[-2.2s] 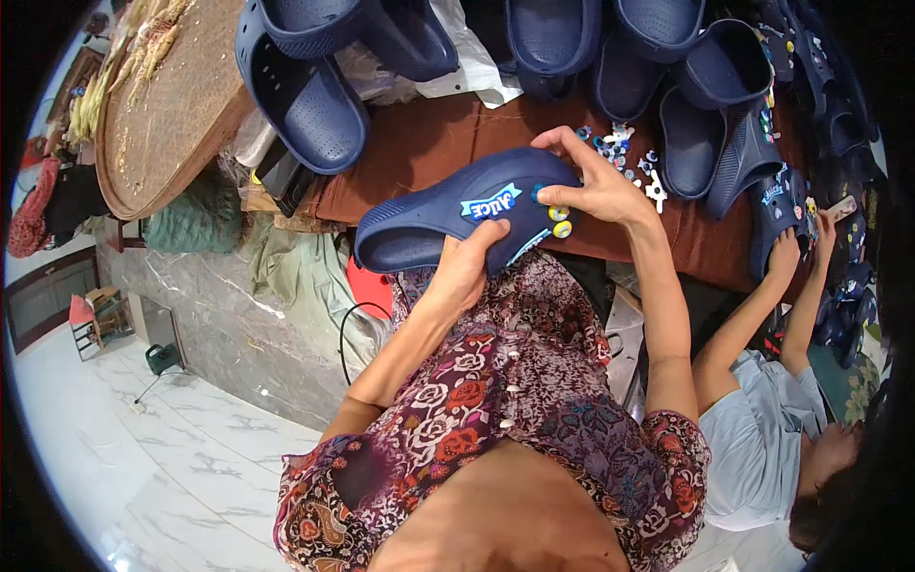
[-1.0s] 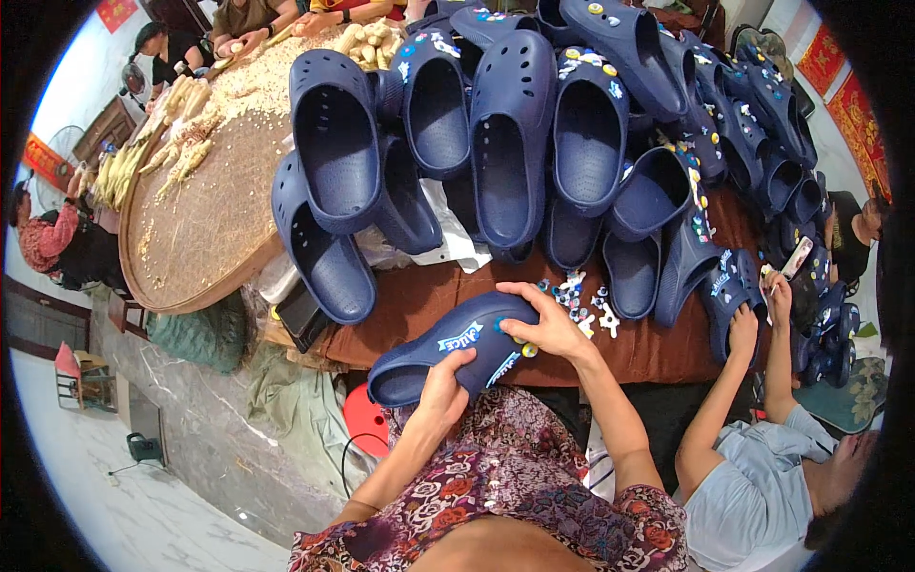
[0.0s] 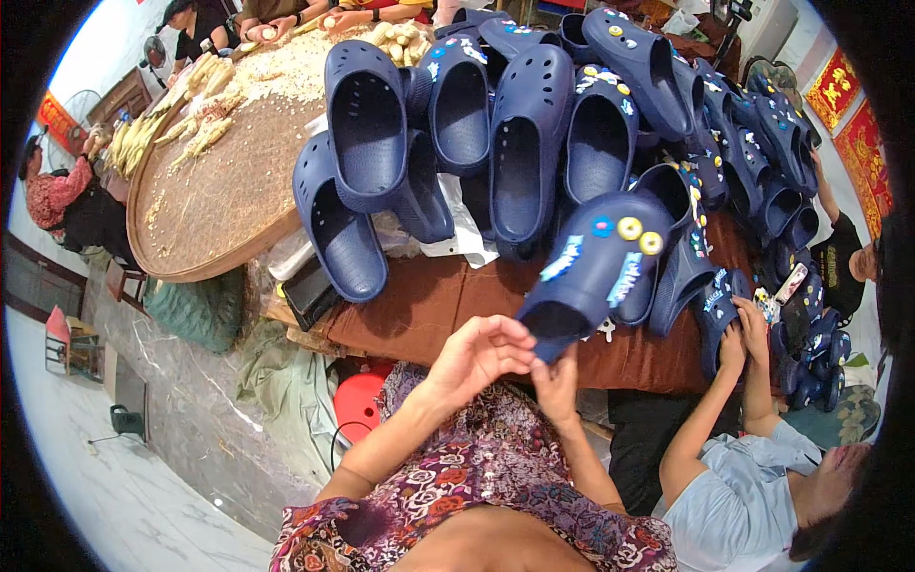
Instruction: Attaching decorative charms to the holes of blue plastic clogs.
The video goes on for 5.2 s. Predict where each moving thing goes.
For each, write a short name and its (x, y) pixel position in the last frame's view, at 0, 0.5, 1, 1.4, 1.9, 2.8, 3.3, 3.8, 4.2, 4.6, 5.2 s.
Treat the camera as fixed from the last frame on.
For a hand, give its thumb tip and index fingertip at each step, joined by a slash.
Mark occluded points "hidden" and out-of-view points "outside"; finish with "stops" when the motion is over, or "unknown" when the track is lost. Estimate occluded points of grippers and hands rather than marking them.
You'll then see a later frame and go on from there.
navy clog with Alice lettering charms: (589, 272) (631, 248) (634, 192) (539, 143) (523, 95) (523, 179) stops
navy plastic clog: (529, 143) (525, 141) (505, 223) (473, 312) (466, 311) (475, 298) (463, 314) (462, 315) (457, 314) (454, 312) (462, 313)
left hand: (485, 313)/(519, 322) (509, 228)/(506, 235) (461, 332)/(467, 312) (431, 403)/(431, 389) (436, 399)/(432, 390) (442, 367)/(434, 340) (427, 329)/(434, 333) (430, 329)/(436, 333) (429, 322)/(443, 316) (427, 316)/(443, 304) (440, 317)/(453, 304)
right hand: (532, 359)/(553, 329) (597, 341)/(619, 311) (615, 286)/(629, 264) (560, 216)/(573, 206) (537, 143)/(566, 137) (463, 355)/(501, 313) (471, 373)/(481, 347) (578, 333)/(600, 316) (574, 298)/(585, 278) (566, 301)/(582, 282) (568, 306)/(570, 288)

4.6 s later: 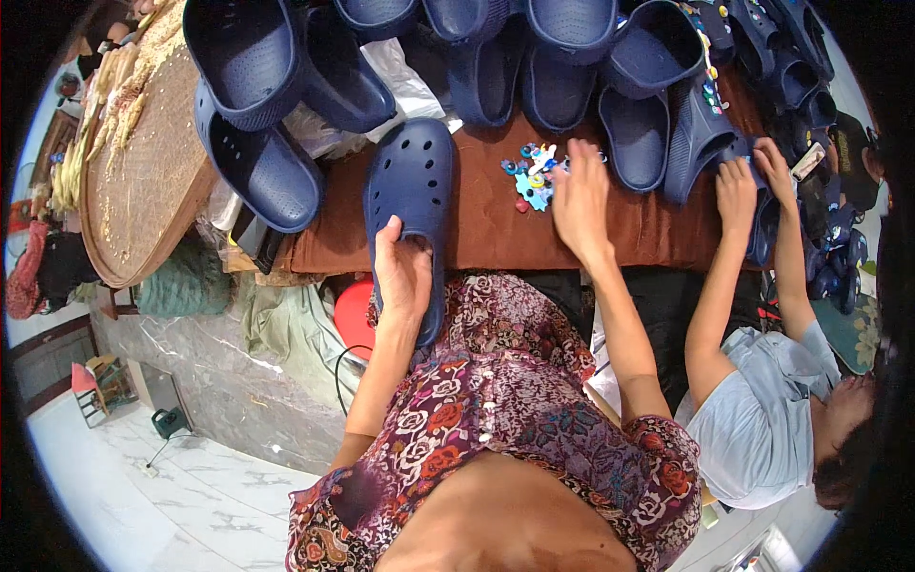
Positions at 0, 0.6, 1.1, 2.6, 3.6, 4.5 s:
navy plastic clog: (409, 214) (423, 216) (425, 220) (422, 225) (423, 227) (427, 236)
white bunny charm with blue hat: hidden hidden (542, 159) (456, 198) (455, 212) (469, 224)
yellow ring charm: (538, 182) (538, 182) (538, 182) (538, 182) (538, 182) (486, 176)
left hand: (388, 218)/(407, 197) (404, 216)/(419, 194) (419, 220)/(432, 195) (425, 220)/(439, 204) (414, 233)/(424, 204) (432, 255)/(442, 215)
right hand: (560, 167)/(578, 143) (564, 173)/(563, 152) (545, 167)/(550, 147) (467, 197)/(464, 188) (550, 195)/(552, 180) (492, 189)/(490, 169)

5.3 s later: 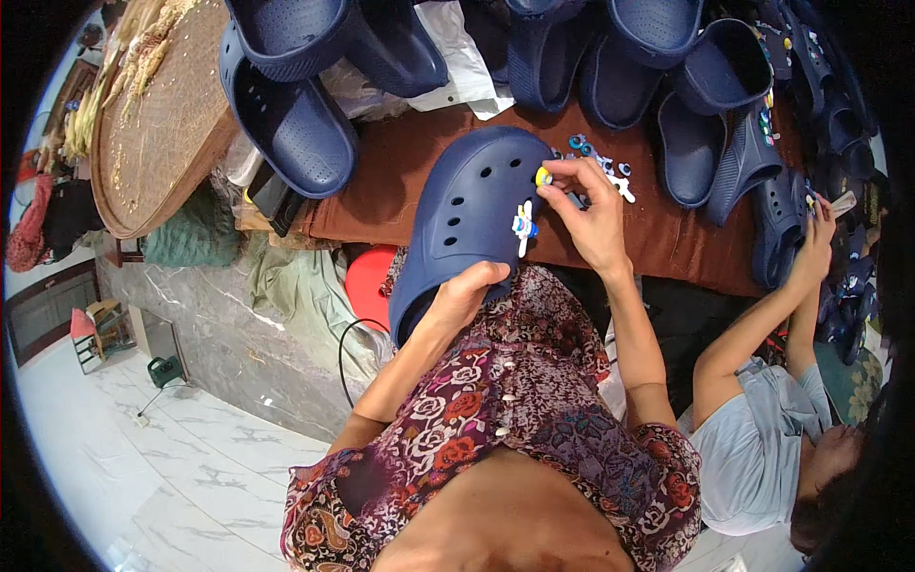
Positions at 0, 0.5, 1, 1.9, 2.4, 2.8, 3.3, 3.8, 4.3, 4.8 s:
white bunny charm with blue hat: (525, 227) (527, 233) (528, 244) (519, 242) (500, 238) (492, 233) (495, 233) (507, 232) (519, 237) (524, 250)
yellow ring charm: (543, 176) (543, 184) (545, 194) (539, 196) (520, 193) (514, 190) (520, 190) (534, 191) (545, 199) (551, 211)
pale blue bear charm: hidden hidden hidden hidden hidden hidden hidden (593, 171) (527, 178) (533, 188)
left hand: (498, 266)/(508, 237) (505, 281)/(507, 262) (509, 294)/(508, 288) (481, 278)/(486, 253) (450, 266)/(467, 222) (443, 260)/(460, 218) (444, 257)/(462, 216) (462, 248)/(468, 224) (475, 256)/(481, 247) (485, 275)/(491, 263)
right hand: (544, 190)/(548, 167) (543, 188)/(553, 152) (539, 199)/(538, 153) (538, 206)/(545, 185) (607, 189)/(604, 179) (603, 192)/(601, 182) (612, 175)/(610, 161) (605, 175)/(608, 168) (546, 180)/(552, 173) (543, 181)/(546, 155)

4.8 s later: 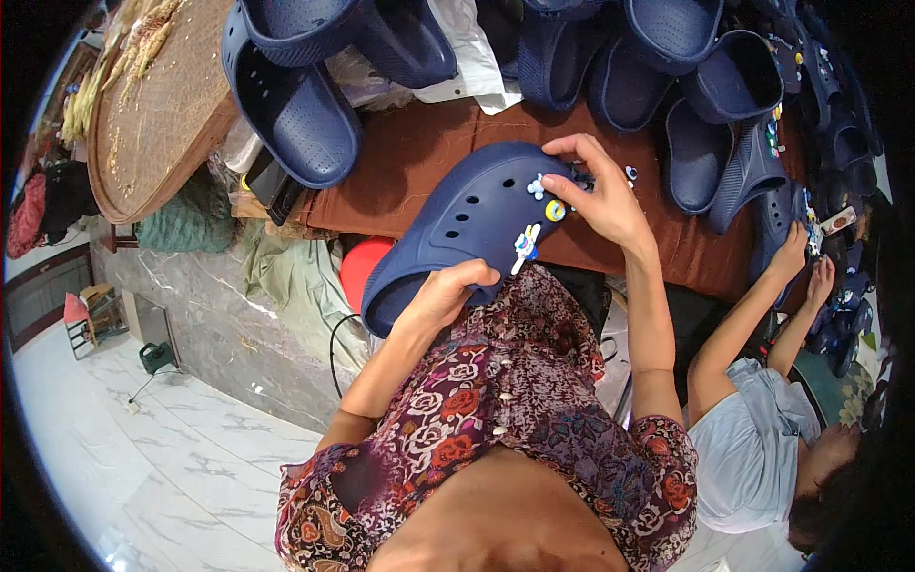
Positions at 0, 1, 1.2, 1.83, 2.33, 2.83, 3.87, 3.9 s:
navy plastic clog: (465, 229) (456, 246) (452, 245) (460, 235) (451, 224) (449, 226) (461, 228) (463, 229)
white bunny charm with blue hat: (526, 247) (519, 264) (504, 265) (492, 251) (481, 244) (482, 244) (509, 250) (511, 251)
yellow ring charm: (555, 210) (549, 225) (533, 227) (524, 212) (513, 203) (515, 205) (544, 216) (546, 216)
pale blue bear charm: (538, 186) (531, 197) (515, 198) (504, 187) (490, 178) (494, 179) (528, 189) (529, 189)
left hand: (486, 271)/(492, 260) (485, 290)/(486, 273) (459, 296)/(466, 265) (437, 272)/(452, 231) (430, 253)/(442, 222) (434, 252)/(439, 229) (462, 258)/(463, 234) (466, 258)/(467, 233)
right hand: (548, 180)/(553, 154) (530, 203)/(534, 159) (513, 205)/(522, 159) (627, 201)/(630, 190) (605, 204)/(608, 196) (590, 183)/(593, 172) (591, 178)/(596, 169) (592, 175)/(597, 167)

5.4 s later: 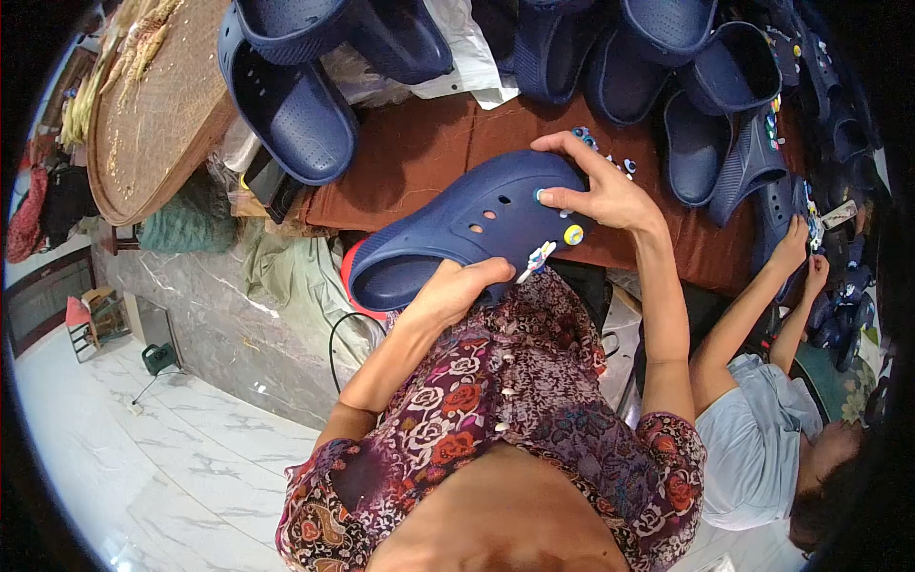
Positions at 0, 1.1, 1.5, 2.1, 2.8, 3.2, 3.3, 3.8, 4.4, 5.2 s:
white bunny charm with blue hat: (538, 260) (485, 262) (503, 272) (524, 271) (530, 272) (530, 273) (530, 274) (534, 275) (530, 276) (518, 286)
yellow ring charm: (573, 235) (527, 236) (547, 250) (566, 256) hidden hidden hidden hidden (573, 263) (561, 273)
pale blue bear charm: (563, 212) (518, 207) (540, 220) hidden hidden hidden hidden hidden hidden hidden
round lollipop charm: (542, 196) (489, 197) (514, 207) hidden hidden hidden hidden hidden hidden hidden
pale blue heart charm: hidden (631, 165) (625, 163) (524, 199) (511, 205) (513, 204) (512, 205) (514, 204) (515, 204) (501, 218)
left hand: (508, 270)/(508, 230) (435, 238)/(438, 222) (445, 234)/(462, 222) (484, 232)/(496, 216) (492, 228)/(502, 216) (496, 232)/(506, 216) (496, 233)/(506, 218) (495, 235)/(504, 219) (497, 234)/(506, 216) (473, 236)/(483, 229)
right hand: (541, 200)/(537, 150) (645, 175)/(644, 163) (631, 168)/(634, 159) (534, 205)/(530, 192) (523, 197)/(523, 190) (526, 208)/(530, 198) (524, 212)/(532, 201) (525, 213)/(533, 206) (521, 212)/(519, 196) (526, 208)/(533, 196)

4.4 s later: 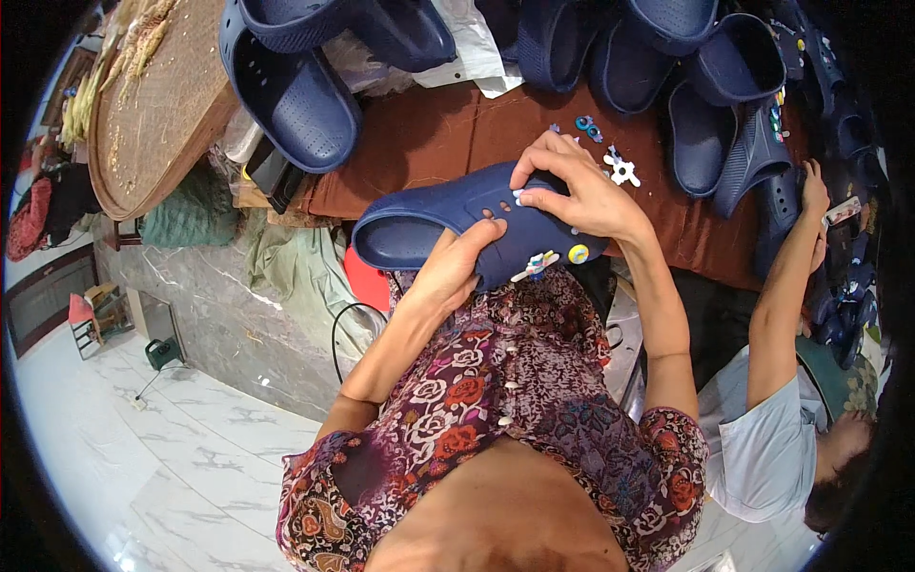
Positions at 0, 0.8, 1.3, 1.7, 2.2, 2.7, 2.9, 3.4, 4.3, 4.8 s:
white bunny charm with blue hat: (535, 266) (522, 276) (510, 271) (519, 269) stops
yellow ring charm: (578, 253) (565, 263) (554, 258) (564, 259) (571, 259) (567, 263) hidden hidden (568, 260) hidden
round lollipop charm: hidden hidden (532, 213) (547, 212) hidden hidden hidden hidden (557, 210) (553, 213)
pale blue heart charm: (519, 193) (505, 207) (491, 204) (505, 200) hidden hidden hidden hidden (516, 199) hidden
lollipop charm with pink bow: hidden hidden hidden (606, 172) (511, 208) (501, 209) stops
left hand: (501, 223)/(510, 205) (477, 225)/(486, 219) (460, 225)/(472, 218) (474, 221)/(487, 215) (490, 217)/(498, 205) (492, 215)/(499, 203) (492, 211)/(499, 202) (492, 214)/(496, 206) (470, 212)/(491, 205) (460, 227)/(481, 216)
right hand: (525, 201)/(523, 184) (531, 197)/(537, 184) (616, 172)/(612, 160) (614, 179)/(615, 172) (530, 207)/(526, 195) (511, 209)/(514, 199) (508, 208)/(514, 200) (511, 219)/(513, 206) (536, 208)/(533, 184) (528, 200)/(525, 187)

